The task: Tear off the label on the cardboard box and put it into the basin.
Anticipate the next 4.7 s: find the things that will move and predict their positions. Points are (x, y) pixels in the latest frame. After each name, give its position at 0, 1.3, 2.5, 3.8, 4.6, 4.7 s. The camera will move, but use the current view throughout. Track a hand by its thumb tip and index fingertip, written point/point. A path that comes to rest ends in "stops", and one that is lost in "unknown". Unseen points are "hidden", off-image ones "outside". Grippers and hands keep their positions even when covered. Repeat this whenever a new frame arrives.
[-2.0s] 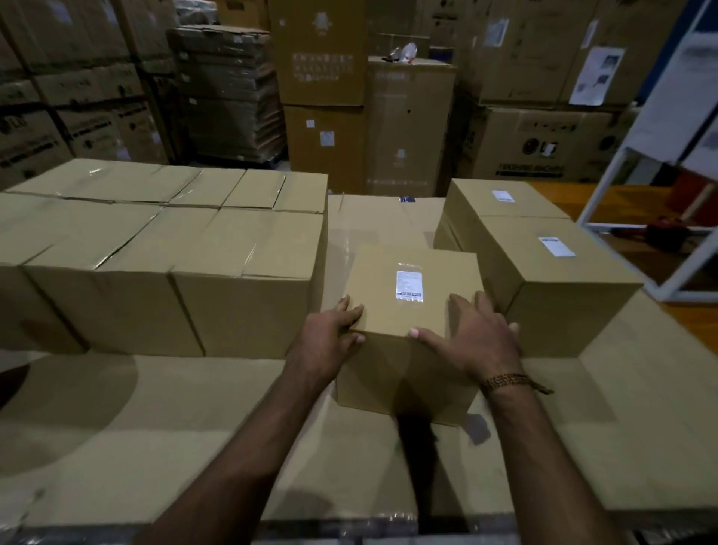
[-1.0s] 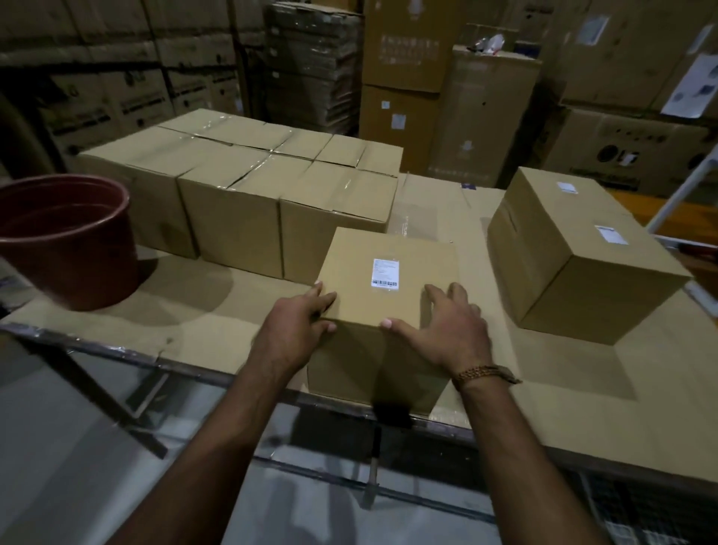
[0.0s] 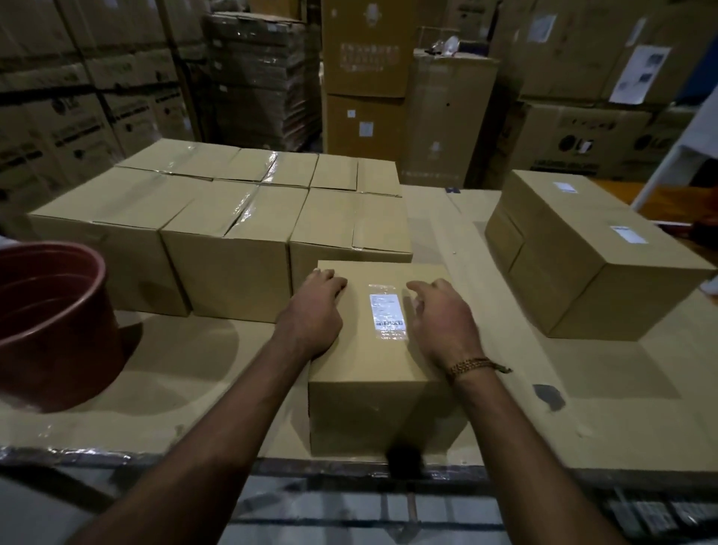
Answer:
right hand: (415, 297)/(408, 282) (399, 296)/(393, 285) (397, 285)/(395, 290) (402, 282)/(402, 286) (389, 314)/(414, 258) (390, 315)/(408, 267)

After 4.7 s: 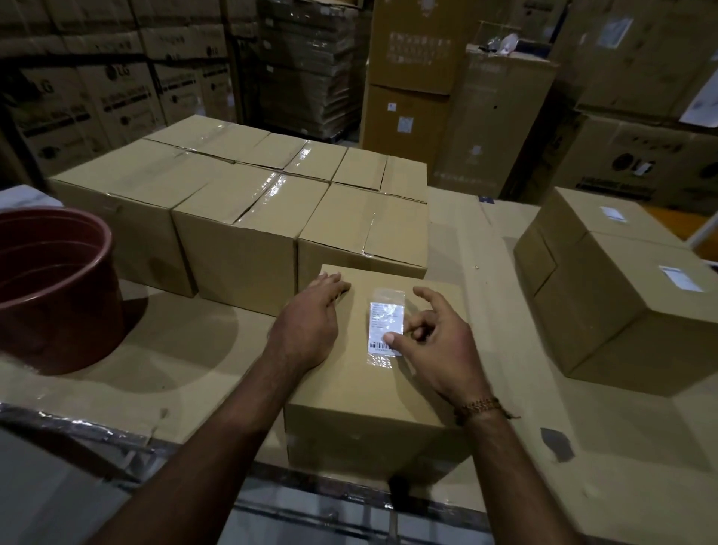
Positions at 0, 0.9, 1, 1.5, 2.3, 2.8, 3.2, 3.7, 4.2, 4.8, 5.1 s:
brown cardboard box: (377, 369) (379, 370) (379, 370) (379, 372) (378, 371) (377, 371) (372, 370) (362, 371) (362, 369) (396, 369) (396, 369)
white barcode label with tape: (386, 328) (386, 328) (387, 327) (390, 332) (391, 331) (393, 330) (383, 327) (382, 329) (378, 326) (356, 305) (251, 292)
left hand: (326, 301)/(345, 281) (327, 300)/(346, 280) (327, 300)/(345, 280) (327, 298)/(346, 280) (326, 300)/(345, 280) (326, 300)/(346, 281) (326, 299)/(346, 281) (328, 298)/(346, 280) (329, 300)/(346, 281) (268, 305)/(276, 278) (136, 303)/(144, 272)
right hand: (388, 335)/(416, 286) (393, 346)/(398, 324) (392, 345)/(398, 320) (389, 354)/(400, 322) (390, 352)/(402, 320) (394, 352)/(404, 320) (388, 353)/(393, 347) (393, 352)/(409, 361) (397, 349)/(405, 357) (351, 333)/(352, 319) (218, 329)/(221, 311)

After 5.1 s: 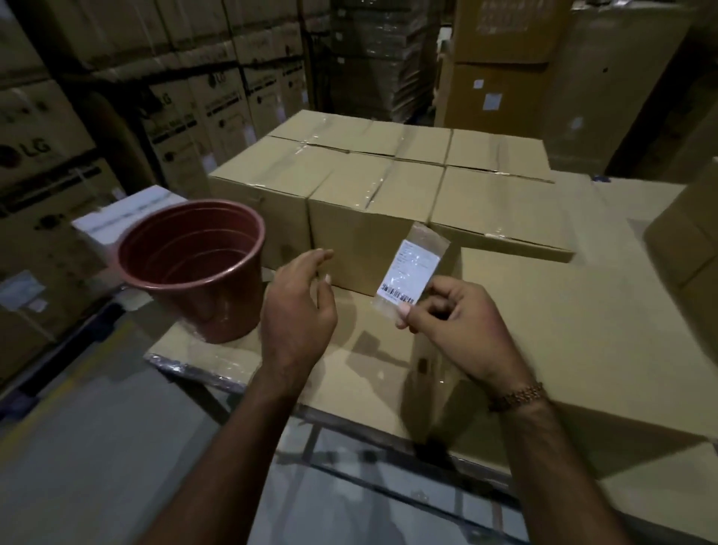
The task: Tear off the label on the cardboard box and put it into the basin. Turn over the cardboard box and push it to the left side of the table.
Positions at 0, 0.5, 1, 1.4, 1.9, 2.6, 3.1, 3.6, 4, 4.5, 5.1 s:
brown cardboard box: (555, 360) (555, 360) (555, 360) (555, 360) (555, 360) (555, 360) (555, 360) (555, 356) (574, 370) (574, 359) (676, 383)
white barcode label with tape: (408, 273) (273, 243) (228, 236) (216, 262) (241, 288) (241, 288) hidden hidden hidden hidden hidden
left hand: (321, 281)/(327, 253) (178, 232)/(174, 206) (151, 225)/(148, 206) (144, 227)/(144, 208) (129, 233)/(130, 212) (175, 239)/(178, 213) (286, 273)/(292, 243) (391, 338)/(393, 306) (439, 324)/(445, 294) (555, 367)/(542, 324) outside/(680, 358)
right hand: (403, 306)/(401, 290) (257, 257)/(255, 257) (212, 235)/(223, 230) (199, 243)/(206, 241) (209, 236)/(226, 230) (221, 245)/(229, 248) (341, 294)/(349, 298) (440, 369)/(487, 327) (518, 389)/(549, 354) outside outside

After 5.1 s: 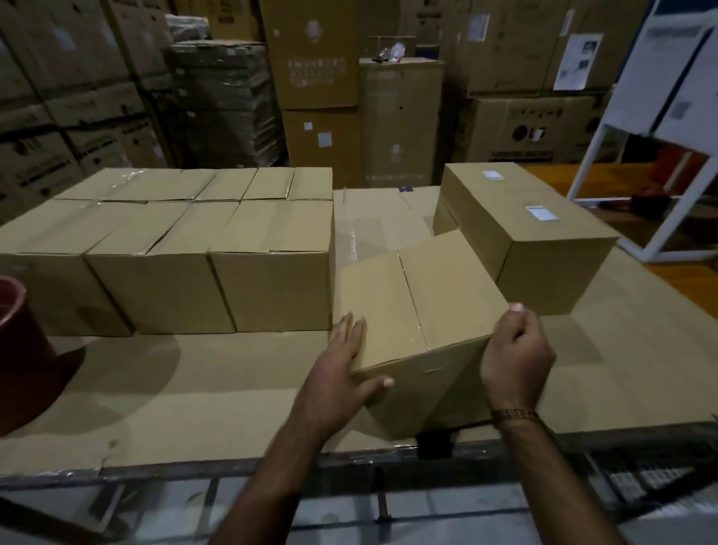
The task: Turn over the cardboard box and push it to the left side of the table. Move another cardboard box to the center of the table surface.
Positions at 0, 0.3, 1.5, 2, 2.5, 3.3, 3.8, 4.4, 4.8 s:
brown cardboard box: (421, 331) (416, 324) (386, 228) (380, 212) (371, 206) (375, 210) stops
brown cardboard box: (538, 249) (538, 249) (538, 249) (538, 249) (538, 249) (538, 249) (538, 249) (534, 257) (528, 275)
left hand: (394, 380)/(357, 312) (386, 350)/(364, 294) (339, 212)/(329, 196) (342, 210)/(327, 191) (337, 210)/(327, 191) (417, 188)/(409, 173) (505, 231)/(490, 213) (529, 250)/(507, 219) (514, 266)/(494, 233)
right hand: (522, 308)/(501, 320) (482, 310)/(485, 296) (394, 224)/(419, 203) (385, 205)/(407, 187) (380, 199)/(401, 180) (454, 191)/(455, 188) (552, 223)/(570, 213) (577, 231)/(613, 228) (577, 245)/(608, 254)

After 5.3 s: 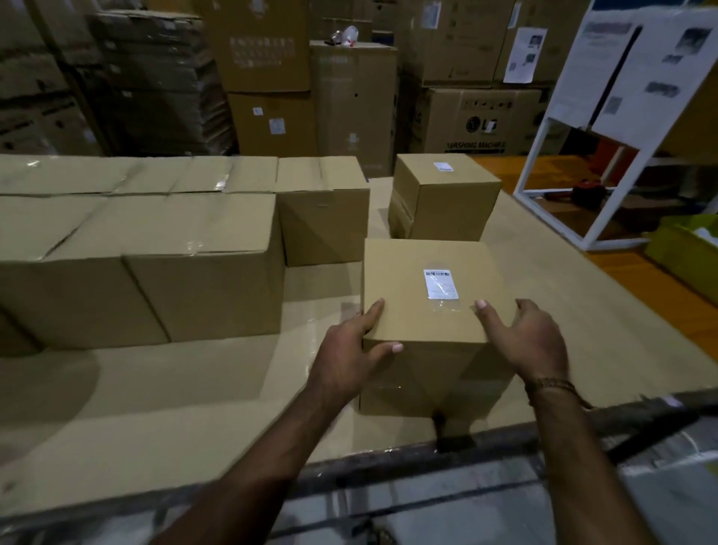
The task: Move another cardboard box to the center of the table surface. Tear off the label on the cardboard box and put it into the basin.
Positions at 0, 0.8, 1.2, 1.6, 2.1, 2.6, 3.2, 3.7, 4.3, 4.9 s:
brown cardboard box: (435, 323) (237, 395) (142, 397) (57, 396) (60, 387) (71, 380) (60, 392) (56, 405) (62, 411) (65, 403)
left hand: (396, 343)/(374, 292) (149, 446)/(130, 381) (30, 417)/(13, 370) outside outside/(10, 309) outside/(11, 305) outside outside outside outside
right hand: (482, 294)/(513, 302) (278, 361)/(330, 356) (175, 363)/(234, 359) (73, 368)/(155, 360) (74, 319)/(107, 302) (90, 313)/(95, 288) (100, 336)/(111, 302) (79, 340)/(123, 326) (67, 372)/(150, 346) (29, 389)/(119, 367)

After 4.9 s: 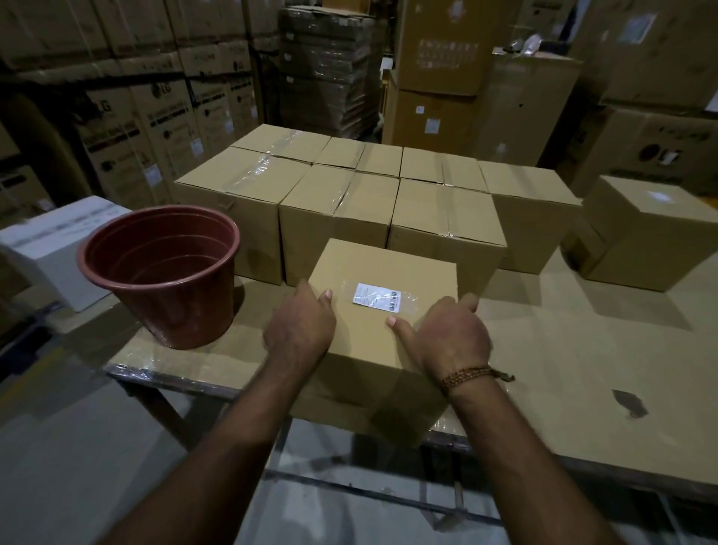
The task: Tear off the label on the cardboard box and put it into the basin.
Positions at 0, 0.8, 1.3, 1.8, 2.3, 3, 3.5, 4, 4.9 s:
brown cardboard box: (379, 331) (368, 337) (363, 330) stops
left hand: (326, 289)/(309, 294) (329, 286)/(277, 266) (331, 269)/(321, 252) (325, 266)/(322, 252) stops
right hand: (391, 315)/(438, 316) (433, 299)/(433, 279) (432, 293)/(442, 297) (393, 263)/(380, 260) (391, 265)/(380, 261) (388, 267)/(380, 262) (380, 266)/(379, 269) (381, 265)/(382, 266) (369, 290)/(387, 256)

